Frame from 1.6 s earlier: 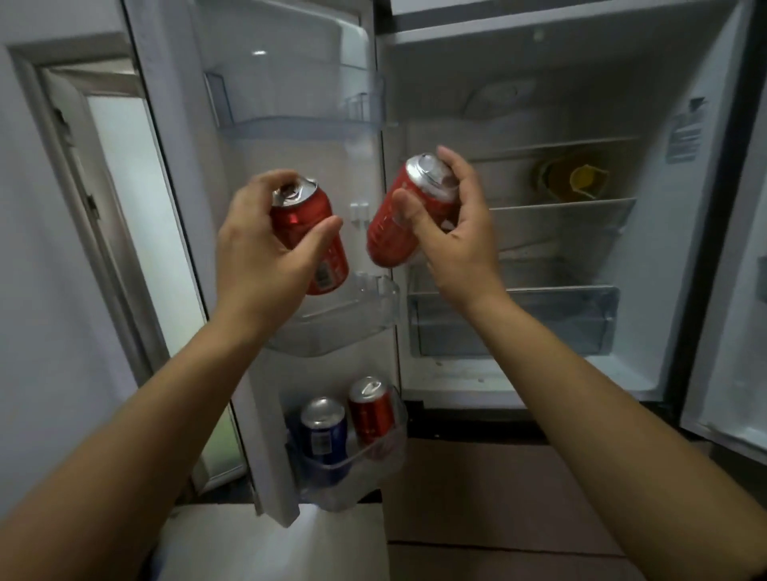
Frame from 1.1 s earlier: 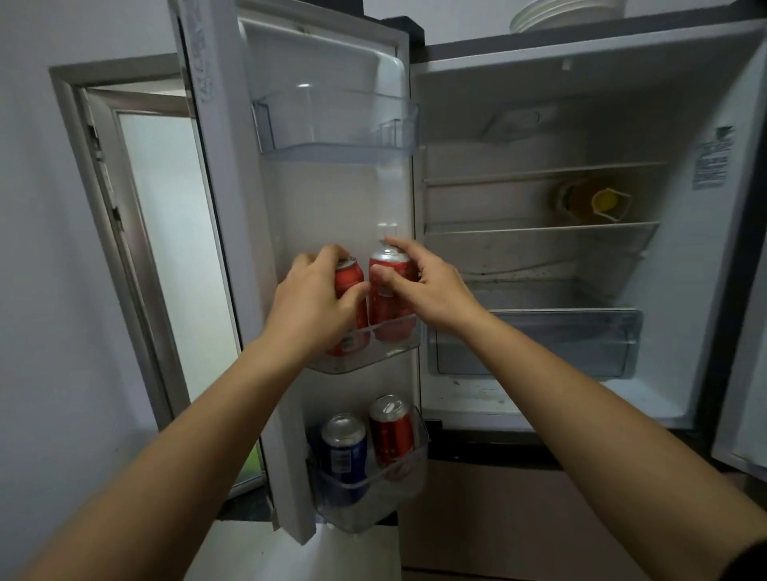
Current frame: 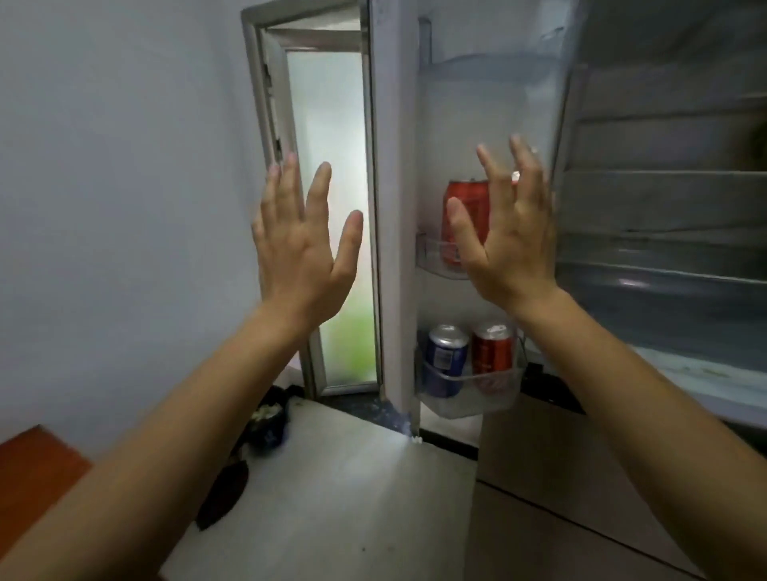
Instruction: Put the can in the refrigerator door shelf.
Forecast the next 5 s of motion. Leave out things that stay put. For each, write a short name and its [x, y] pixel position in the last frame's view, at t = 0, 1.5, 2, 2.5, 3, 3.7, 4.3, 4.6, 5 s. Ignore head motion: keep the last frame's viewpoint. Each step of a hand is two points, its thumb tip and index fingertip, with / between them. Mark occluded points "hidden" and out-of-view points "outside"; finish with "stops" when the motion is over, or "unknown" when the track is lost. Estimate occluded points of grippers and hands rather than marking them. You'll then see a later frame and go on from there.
right hand: [454, 197]/[484, 149] outside outside outside outside outside outside unknown

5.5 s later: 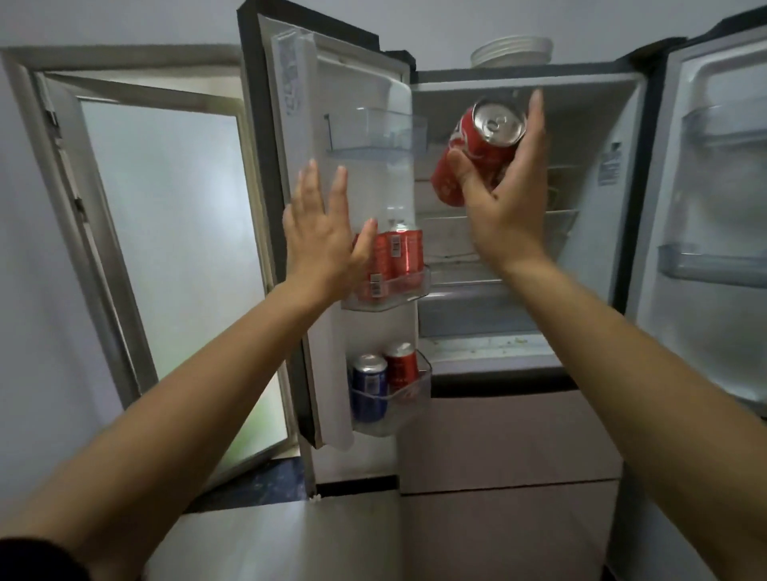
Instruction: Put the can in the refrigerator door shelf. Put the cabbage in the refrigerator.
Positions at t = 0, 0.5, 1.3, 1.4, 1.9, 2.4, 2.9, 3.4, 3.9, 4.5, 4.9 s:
red soda can: [477, 152] [410, 73] [370, 133] stops
left hand: [373, 219]/[339, 168] [322, 197]/[306, 135] [321, 197]/[304, 141] [321, 197]/[305, 142] [300, 266]/[281, 233] outside unknown
right hand: [455, 154]/[532, 109] [392, 81]/[410, 42] [355, 105]/[350, 111] [365, 84]/[363, 107] [377, 231]/[391, 194] [132, 429]/[133, 359] outside unknown

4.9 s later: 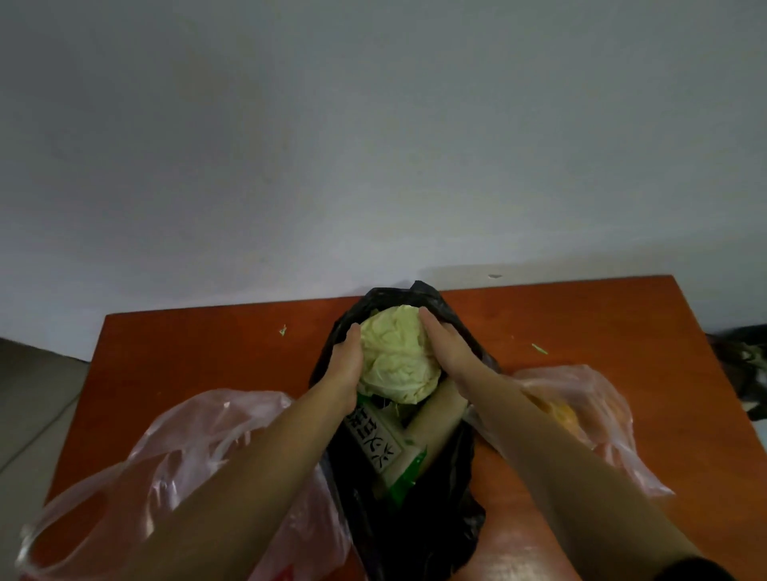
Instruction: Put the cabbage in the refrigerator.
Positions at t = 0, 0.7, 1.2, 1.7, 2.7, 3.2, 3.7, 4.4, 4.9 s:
green cabbage: [397, 353] [402, 345] [481, 323] hidden hidden hidden hidden hidden hidden
left hand: [357, 319]/[362, 341] [375, 309]/[374, 322] [425, 285]/[404, 255] unknown
right hand: [421, 300]/[421, 326] [424, 288]/[420, 310] [620, 291]/[572, 256] unknown

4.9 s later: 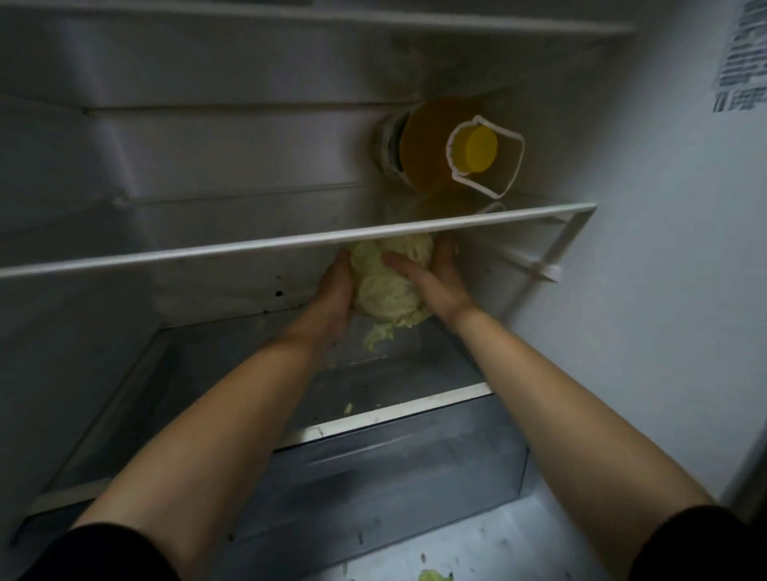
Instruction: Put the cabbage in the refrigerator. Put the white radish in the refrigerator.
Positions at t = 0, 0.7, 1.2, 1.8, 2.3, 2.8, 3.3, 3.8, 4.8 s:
green cabbage: [392, 279] [378, 277] [364, 286] stops
left hand: [350, 245]/[376, 259] [324, 260]/[348, 271] [288, 429]/[255, 396] unknown
right hand: [381, 258]/[421, 226] [375, 261]/[409, 235] [414, 391]/[439, 324] outside unknown

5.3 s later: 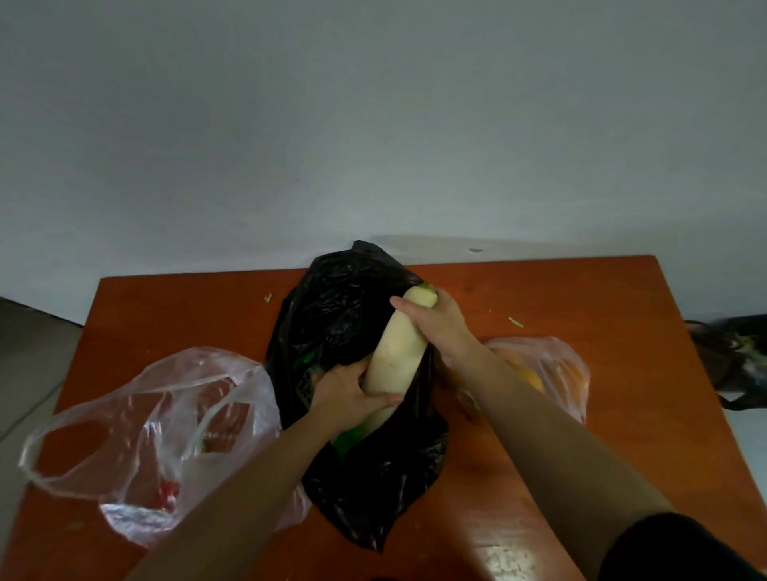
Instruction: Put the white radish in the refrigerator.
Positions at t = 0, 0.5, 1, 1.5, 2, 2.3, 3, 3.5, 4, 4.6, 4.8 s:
white radish: [394, 356] [498, 263] [687, 402] hidden hidden hidden hidden hidden hidden hidden hidden
left hand: [405, 393]/[382, 360] [487, 322]/[444, 263] [667, 474]/[629, 343] unknown
right hand: [390, 298]/[413, 293] [565, 187]/[577, 174] outside unknown

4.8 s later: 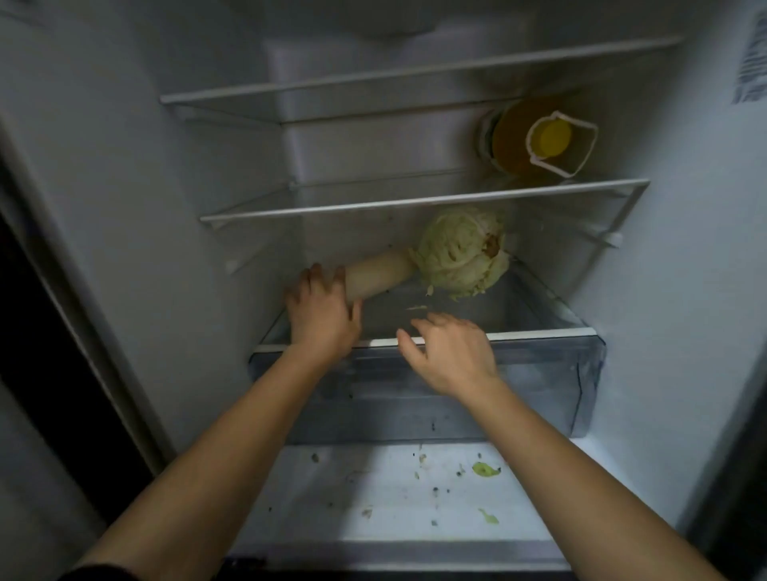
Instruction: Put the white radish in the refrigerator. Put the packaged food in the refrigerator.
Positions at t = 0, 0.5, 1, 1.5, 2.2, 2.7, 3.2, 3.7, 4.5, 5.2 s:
left hand: [357, 302]/[337, 268] [353, 438]/[323, 399] outside unknown
right hand: [402, 338]/[416, 336] [416, 374]/[425, 341] outside/[386, 503] unknown

